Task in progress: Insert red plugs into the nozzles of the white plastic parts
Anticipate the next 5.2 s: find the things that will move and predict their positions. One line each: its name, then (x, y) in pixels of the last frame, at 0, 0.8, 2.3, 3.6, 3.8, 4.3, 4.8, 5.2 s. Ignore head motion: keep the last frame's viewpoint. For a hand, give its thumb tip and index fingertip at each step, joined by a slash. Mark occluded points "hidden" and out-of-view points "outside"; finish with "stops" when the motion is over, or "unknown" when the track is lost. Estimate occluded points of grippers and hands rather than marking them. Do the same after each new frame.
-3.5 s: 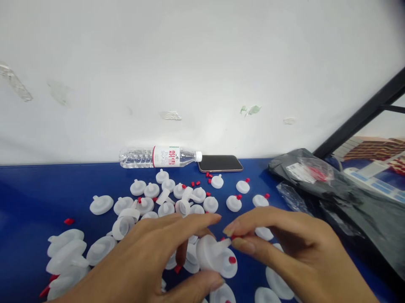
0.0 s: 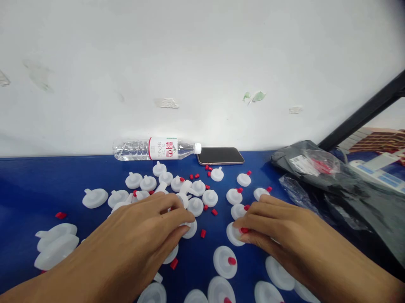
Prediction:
white plastic nozzle cap: (189, 227) (194, 228) (192, 215) (215, 237) stops
white plastic nozzle cap: (196, 206) (196, 206) hidden (195, 214) (195, 226) (201, 228) (195, 214) (188, 211)
small red plug: (203, 233) hidden (214, 207) (220, 232) stops
small red plug: (215, 212) (215, 212) (215, 212) (215, 212) (215, 212) (214, 204) (214, 195) (209, 206)
left hand: (179, 216)/(192, 229) (186, 216)/(186, 221) (195, 226)/(200, 183) (162, 221)/(200, 219) (168, 228)/(199, 235) (195, 211)/(190, 221) (193, 224)/(194, 204) (184, 213)/(199, 208)
right hand: (240, 225)/(238, 235) (221, 233)/(212, 238) (209, 215)/(215, 209) (216, 216)/(215, 222) (218, 210)/(215, 217) (218, 213)/(215, 220) (220, 197)/(215, 199) (209, 204)/(206, 213)

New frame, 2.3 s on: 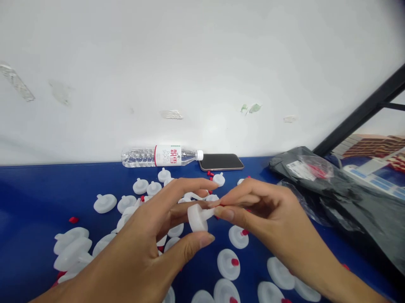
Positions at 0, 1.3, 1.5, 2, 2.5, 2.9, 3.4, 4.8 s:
white plastic nozzle cap: (198, 217) (218, 239) stops
white plastic nozzle cap: hidden (200, 217) (200, 229) (207, 229) (200, 216) (194, 214) (199, 222) hidden
small red plug: (218, 209) (223, 234) stops
small red plug: (217, 216) (217, 216) (218, 216) (217, 208) (217, 199) (214, 209) (207, 215) hidden
left hand: (202, 226)/(205, 187) (169, 224)/(204, 222) (175, 231)/(204, 237) (201, 213)/(197, 222) (200, 226)/(200, 208) (190, 216)/(204, 211) (193, 221)/(205, 224) (188, 209)/(207, 195)
right hand: (214, 216)/(220, 210) (219, 219)/(218, 224) (221, 214)/(218, 220) (221, 217)/(218, 224) (222, 201)/(219, 203) (214, 206)/(211, 215) (209, 220)/(202, 221) (216, 208)/(202, 203)

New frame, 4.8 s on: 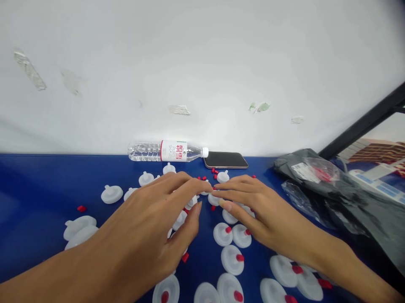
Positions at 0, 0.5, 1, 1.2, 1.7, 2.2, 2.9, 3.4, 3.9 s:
white plastic nozzle cap: (215, 199) (200, 209) (192, 199) (192, 200) (193, 201) (195, 208) (204, 221) (244, 181) (257, 205)
small red plug: (213, 208) hidden hidden hidden hidden (217, 190) (218, 212) (261, 175) hidden
left hand: (196, 203)/(216, 190) (214, 215)/(215, 192) (204, 202)/(204, 189) (205, 204)/(204, 191) (202, 205)/(204, 194) (204, 213)/(208, 201) (220, 229)/(220, 188) (209, 217)/(220, 180) (200, 210)/(219, 187)
right hand: (222, 204)/(208, 199) (235, 219)/(207, 212) (217, 211)/(209, 217) (217, 212)/(212, 219) (219, 214)/(212, 221) (239, 193)/(218, 192) (223, 217)/(218, 218) (253, 177)/(251, 177) (260, 197)/(256, 202)

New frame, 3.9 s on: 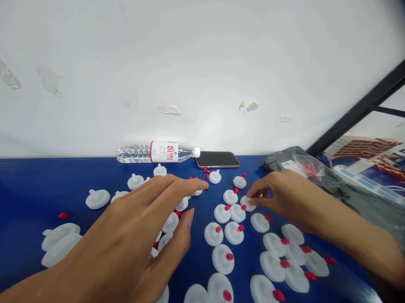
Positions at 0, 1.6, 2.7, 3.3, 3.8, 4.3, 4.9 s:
white plastic nozzle cap: (248, 203) (262, 197) stops
white plastic nozzle cap: (215, 177) hidden (196, 155) (203, 159) (221, 176) stops
small red plug: hidden hidden (214, 134) (215, 141) (222, 157) (227, 168) (227, 168)
right hand: (251, 195)/(247, 200) (235, 184)/(238, 182) (212, 142)/(210, 141) (205, 151)/(206, 149) (219, 173)/(221, 172) (226, 168)/(226, 165) (232, 186)/(226, 190)

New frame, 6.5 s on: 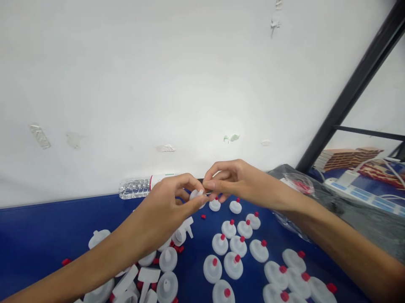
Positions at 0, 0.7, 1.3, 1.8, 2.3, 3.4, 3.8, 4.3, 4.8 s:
white plastic nozzle cap: (197, 198) (201, 196) (213, 224) (217, 225) stops
white plastic nozzle cap: (187, 223) (187, 223) (187, 223) (188, 222) (186, 212) (194, 191) (196, 185) (209, 184) (250, 200)
small red plug: (204, 181) (200, 181) (205, 213) hidden hidden hidden hidden hidden hidden
left hand: (210, 196)/(202, 199) (211, 203)/(205, 177) (195, 218)/(197, 215) (191, 218)/(195, 221) (189, 207)/(199, 208) (205, 191)/(200, 186) (208, 187)/(204, 178) (211, 183)/(200, 164) (200, 187)/(203, 177)
right hand: (202, 190)/(204, 189) (198, 189)/(198, 185) (208, 220)/(203, 220) (209, 225)/(210, 223) (203, 217)/(206, 219) (199, 180)/(198, 180) (201, 175)/(196, 169) (210, 176)/(210, 173) (242, 193)/(247, 193)

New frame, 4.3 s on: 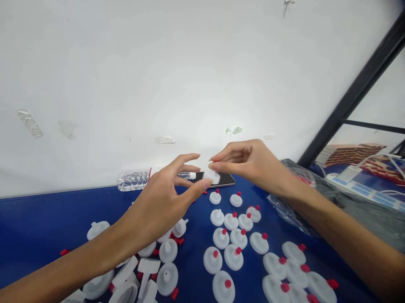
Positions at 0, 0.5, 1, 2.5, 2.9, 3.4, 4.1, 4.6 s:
white plastic nozzle cap: (254, 214) (254, 214) (254, 214) (260, 220) (260, 226) stops
white plastic nozzle cap: (211, 176) (250, 193) (249, 192) hidden hidden hidden hidden hidden
small red plug: (258, 208) (258, 208) (258, 208) (264, 214) (264, 220) stops
small red plug: hidden hidden hidden hidden (251, 205) (240, 206) (220, 208) (220, 210)
left hand: (213, 175)/(201, 156) (201, 179)/(204, 170) (205, 178)/(202, 170) (206, 186)/(202, 181) (210, 183)/(206, 181) (210, 185)/(208, 187) (202, 189)/(205, 192) (190, 188)/(192, 193)
right hand: (212, 168)/(211, 165) (242, 187)/(248, 186) (248, 189)/(250, 185) (250, 215)/(248, 211) (253, 212)/(255, 208) (246, 209)/(250, 206) (223, 214)/(218, 213) (223, 220)/(215, 214)

